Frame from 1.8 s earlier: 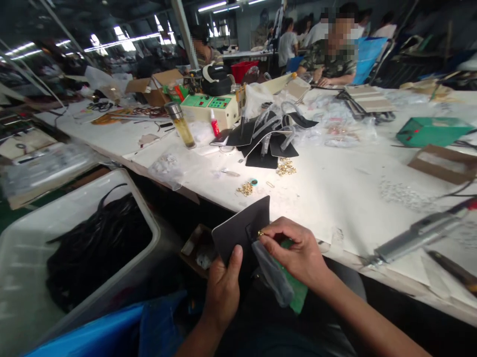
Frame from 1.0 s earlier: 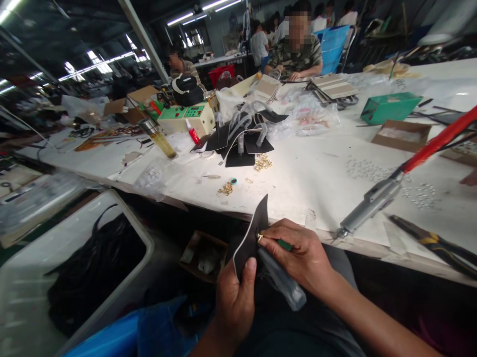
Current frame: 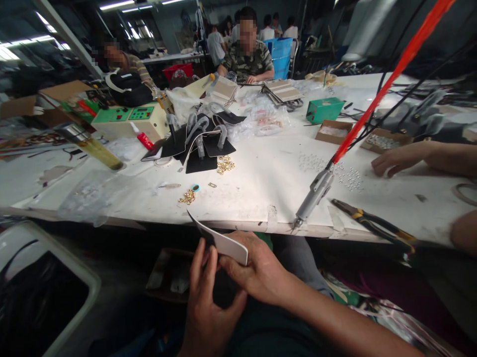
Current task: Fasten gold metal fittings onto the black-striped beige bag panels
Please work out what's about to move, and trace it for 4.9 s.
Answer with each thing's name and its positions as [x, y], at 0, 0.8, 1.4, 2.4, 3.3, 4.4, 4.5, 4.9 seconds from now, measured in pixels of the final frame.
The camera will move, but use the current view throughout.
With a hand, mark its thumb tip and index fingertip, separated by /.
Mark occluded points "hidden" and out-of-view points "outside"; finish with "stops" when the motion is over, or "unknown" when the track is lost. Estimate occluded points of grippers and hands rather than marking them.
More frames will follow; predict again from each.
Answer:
black-striped beige bag panel: [221, 241] [237, 235] [242, 231] [243, 250] [242, 238] [246, 232] [245, 233] [243, 249]
left hand: [236, 277]/[213, 248] [225, 244]/[222, 224] [227, 238]/[225, 222] [238, 217]/[239, 211] stops
right hand: [222, 263]/[216, 258] [241, 238]/[232, 238] [239, 234]/[229, 229] [243, 212]/[249, 217] [251, 209]/[252, 206] [304, 175]/[303, 175] stops

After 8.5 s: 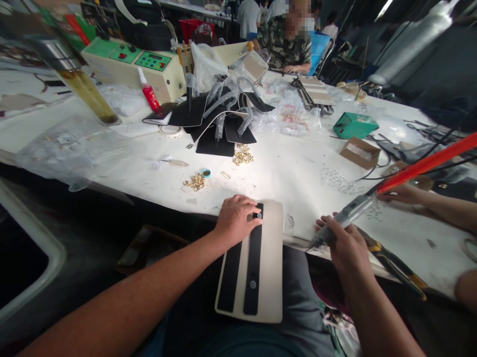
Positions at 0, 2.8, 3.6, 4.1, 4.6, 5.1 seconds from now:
black-striped beige bag panel: [252, 265] [253, 271] [254, 264] [253, 269] [223, 282] [238, 277]
electric screwdriver with red strap: [344, 219] [293, 188] [341, 217] [352, 231] stops
gold metal fitting: hidden hidden hidden hidden [234, 240] [255, 244]
left hand: [260, 220]/[260, 214] [263, 221]/[261, 214] [258, 222]/[250, 218] [255, 229]/[250, 223] [215, 252]/[223, 241] [231, 270]/[239, 245]
right hand: [327, 218]/[330, 216] [264, 191]/[265, 191] [328, 222]/[330, 218] [285, 270]/[284, 254] outside/[190, 332] [253, 252]/[257, 249]

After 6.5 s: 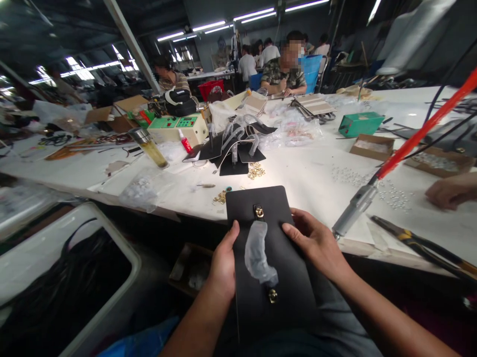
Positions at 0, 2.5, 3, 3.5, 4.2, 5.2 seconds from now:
black-striped beige bag panel: [237, 148] [221, 146] [194, 157] [204, 211] [214, 261] [217, 259]
right hand: [286, 225]/[286, 213] [234, 137]/[233, 138] [233, 175]/[218, 162] [217, 238]/[217, 238] [226, 201]/[225, 200] [241, 212]/[244, 214]

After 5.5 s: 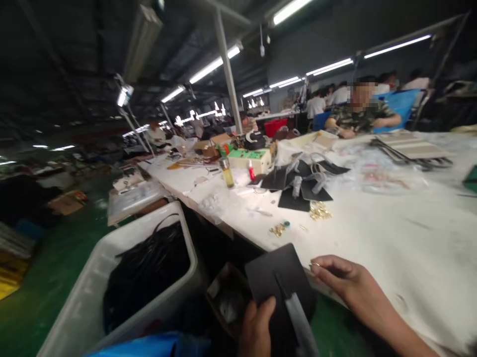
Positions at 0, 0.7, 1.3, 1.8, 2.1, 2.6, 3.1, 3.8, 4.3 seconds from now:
black-striped beige bag panel: [282, 297] [316, 313] [314, 303] [330, 305] [344, 345] outside [377, 345] [375, 333] [376, 336]
gold metal fitting: [314, 264] [333, 303] [329, 298] [333, 299] [345, 334] [370, 347] hidden hidden hidden
left hand: [266, 293]/[266, 291] [318, 325]/[312, 316] [334, 341]/[319, 319] outside/[314, 304] [340, 346]/[314, 313] outside/[360, 349] [357, 297]/[347, 286] [349, 275]/[350, 268] [350, 276]/[352, 269]
right hand: [315, 273]/[314, 277] [337, 306]/[333, 311] [337, 312]/[328, 302] [342, 347]/[337, 301] outside/[357, 333] outside/[370, 341] [365, 298]/[375, 318] [361, 276]/[364, 284] [361, 274]/[368, 286]

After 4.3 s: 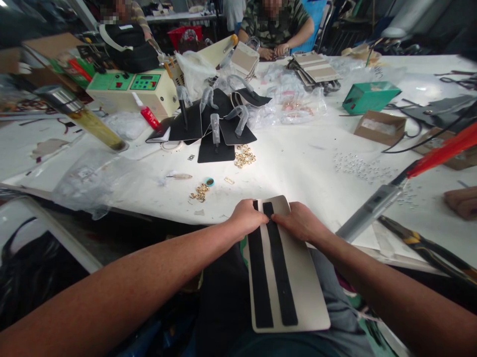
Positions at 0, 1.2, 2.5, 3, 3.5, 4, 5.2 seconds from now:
black-striped beige bag panel: [285, 266] [282, 267] [280, 248] [281, 265] [280, 263] [277, 265] [276, 261]
right hand: [275, 216]/[280, 222] [278, 215]/[278, 202] [335, 175]/[335, 176] [348, 175]/[344, 177] [349, 237]/[348, 238] [271, 216]/[270, 220] [269, 215]/[277, 221]

